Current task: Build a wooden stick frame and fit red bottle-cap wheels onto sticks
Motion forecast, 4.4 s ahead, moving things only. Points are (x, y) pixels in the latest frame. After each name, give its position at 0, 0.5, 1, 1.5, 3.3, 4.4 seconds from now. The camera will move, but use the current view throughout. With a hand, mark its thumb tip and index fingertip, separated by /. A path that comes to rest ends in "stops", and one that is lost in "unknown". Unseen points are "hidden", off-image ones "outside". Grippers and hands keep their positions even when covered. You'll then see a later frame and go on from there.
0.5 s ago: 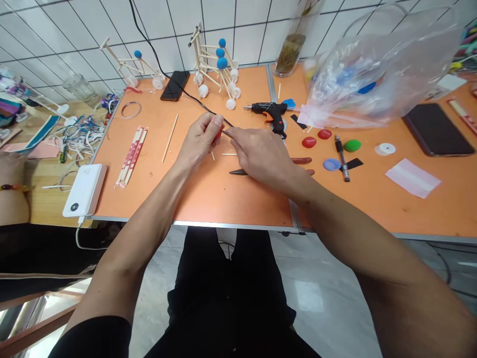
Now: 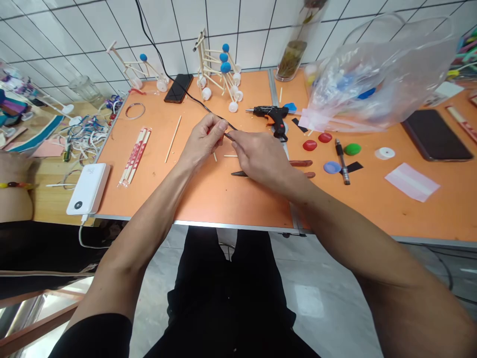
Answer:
small metal snips: (228, 136) (235, 134) (231, 126) (232, 125) (237, 132) (230, 127)
left hand: (235, 113)/(221, 132) (235, 112)/(228, 131) (221, 96)/(225, 122) (215, 97)/(230, 117) (231, 107)/(229, 122) (215, 97)/(222, 128)
right hand: (236, 144)/(228, 146) (236, 139)/(226, 144) (231, 123)/(233, 146) (233, 130)/(230, 124) (232, 134)/(228, 144) (234, 135)/(227, 121)

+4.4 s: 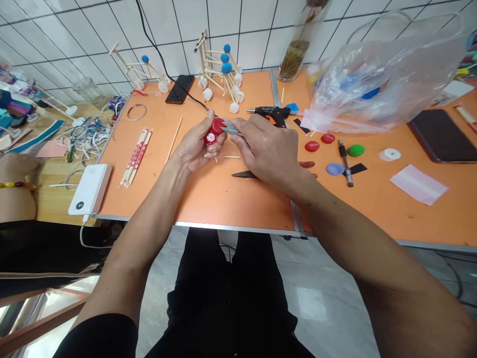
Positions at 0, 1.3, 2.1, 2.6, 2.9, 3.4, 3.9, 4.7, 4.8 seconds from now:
red bottle caps: (216, 128) (225, 120) (225, 119) (225, 118) (228, 122) (228, 122) (227, 121) (222, 118) (219, 118)
small metal snips: (232, 128) (237, 133) (237, 134) (234, 129) (238, 128) (238, 130) (240, 131) (242, 128) (243, 120)
left hand: (216, 97)/(224, 129) (226, 114)/(232, 122) (229, 116)/(233, 125) (230, 112)/(234, 115) (226, 109)/(234, 118) (229, 112)/(231, 123) (228, 114)/(230, 121) (223, 110)/(228, 111) (219, 106)/(224, 106)
right hand: (235, 136)/(229, 122) (226, 138)/(236, 143) (230, 136)/(230, 142) (230, 126)/(234, 139) (240, 133)/(236, 131) (240, 136)/(235, 139) (232, 131)/(234, 142) (230, 122)/(240, 138) (230, 121)/(238, 136)

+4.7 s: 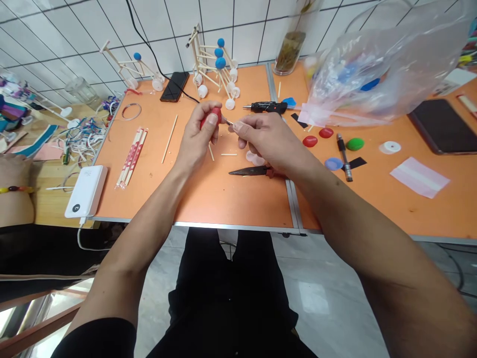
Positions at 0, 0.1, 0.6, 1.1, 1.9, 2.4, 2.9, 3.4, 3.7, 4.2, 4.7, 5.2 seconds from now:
red bottle caps: (215, 115) (213, 115) (218, 117) (222, 117) (201, 115) (204, 116) (204, 116) (219, 122) (222, 122) stops
small metal snips: (232, 125) (232, 117) (229, 121) (232, 124) (232, 135) (220, 141) (228, 142) stops
short wooden stick: (229, 154) (229, 154) (229, 154) (229, 154) (229, 154) (229, 154) (225, 146) (229, 125) stops
left hand: (216, 107)/(222, 108) (212, 103)/(218, 103) (216, 107)/(221, 102) (227, 113)/(226, 108) (196, 99)/(199, 109) (198, 96)/(205, 108) (199, 95)/(203, 114) (223, 107)/(217, 123) (225, 108)/(220, 125) (228, 111)/(223, 131) (227, 110)/(226, 127) (227, 112)/(228, 130)
right hand: (223, 119)/(234, 136) (223, 118)/(233, 133) (235, 125)/(226, 115) (228, 126)/(225, 135) (238, 140)/(235, 135) (236, 145)/(232, 151) (240, 145)/(231, 146) (233, 128)/(224, 129) (237, 126)/(230, 131) (243, 131)/(233, 135) (231, 125)/(228, 132) (237, 128)/(231, 135)

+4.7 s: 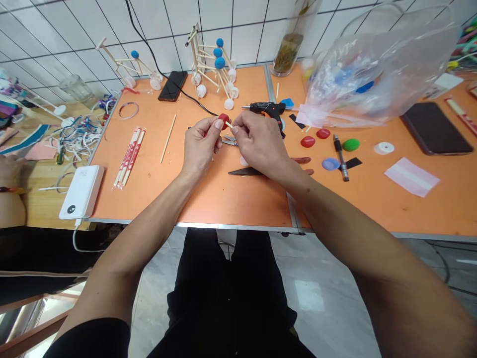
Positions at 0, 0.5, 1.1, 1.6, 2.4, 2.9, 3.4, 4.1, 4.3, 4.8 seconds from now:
red bottle caps: (224, 121) (224, 122) (227, 121) (225, 122) (210, 117) (207, 117) (207, 117) (211, 124) stops
small metal snips: (231, 141) (231, 141) (231, 141) (231, 141) (231, 141) (230, 143) (231, 142) (233, 127) (234, 121) (226, 123)
short wooden stick: (230, 125) (230, 126) (233, 127) (229, 125) (225, 155) (229, 165) stops
left hand: (227, 110)/(226, 127) (228, 111)/(229, 130) (231, 116)/(232, 128) (231, 112)/(229, 134) (209, 97)/(214, 118) (205, 100)/(211, 112) (206, 91)/(216, 106) (205, 104)/(219, 111) (204, 105)/(219, 111) (210, 107)/(220, 110)
right hand: (231, 125)/(228, 132) (237, 128)/(231, 135) (233, 128)/(234, 138) (240, 132)/(229, 136) (232, 152)/(232, 157) (245, 145)/(244, 146) (246, 141)/(239, 145) unknown

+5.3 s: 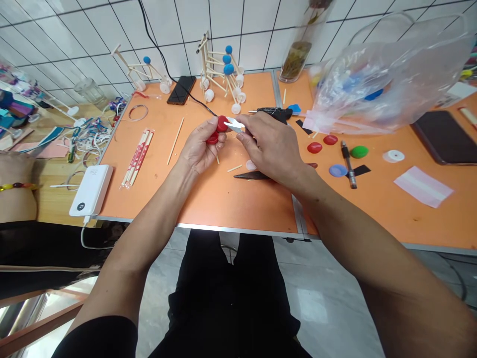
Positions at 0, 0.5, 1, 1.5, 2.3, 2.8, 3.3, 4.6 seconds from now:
red bottle caps: (221, 124) (223, 123) (225, 123) (226, 120) (225, 122) (228, 129) hidden (228, 131)
small metal snips: (236, 125) (235, 127) (239, 132) (241, 133) (239, 130) (243, 136) hidden (241, 137)
left hand: (217, 108)/(223, 115) (223, 109)/(222, 123) (226, 114)/(224, 118) (226, 114)/(224, 115) (232, 117)/(231, 119) (237, 117)/(230, 132) (236, 124)/(229, 136) (236, 115)/(228, 131)
right hand: (237, 132)/(230, 124) (241, 134)/(232, 129) (236, 134)/(229, 135) (233, 132)/(229, 135) (238, 135)/(234, 138) (237, 139)/(232, 139) stops

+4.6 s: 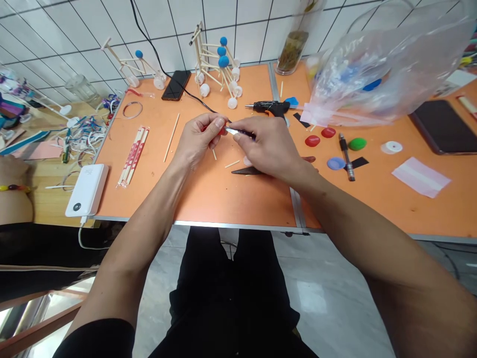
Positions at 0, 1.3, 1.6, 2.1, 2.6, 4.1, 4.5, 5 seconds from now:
red bottle caps: (224, 126) (216, 115) (218, 116) (206, 114) (208, 114) (229, 122) stops
small metal snips: (236, 131) (240, 118) (236, 120) (238, 142) hidden (234, 145) stops
short wooden stick: (233, 163) (233, 163) (233, 163) (233, 163) (233, 163) (236, 122) (234, 127) (235, 127)
left hand: (232, 109)/(224, 126) (218, 100)/(223, 105) (216, 101)/(223, 105) (204, 97)/(205, 109) (202, 93)/(208, 108) (235, 108)/(231, 125) (237, 114)/(230, 132) (239, 117)/(236, 129)
right hand: (234, 135)/(227, 136) (235, 123)/(228, 117) (238, 125)/(226, 117) (244, 143)/(238, 141) (240, 158)/(233, 167) (242, 124)/(237, 127) (242, 128)/(236, 133) (237, 122)/(231, 127)

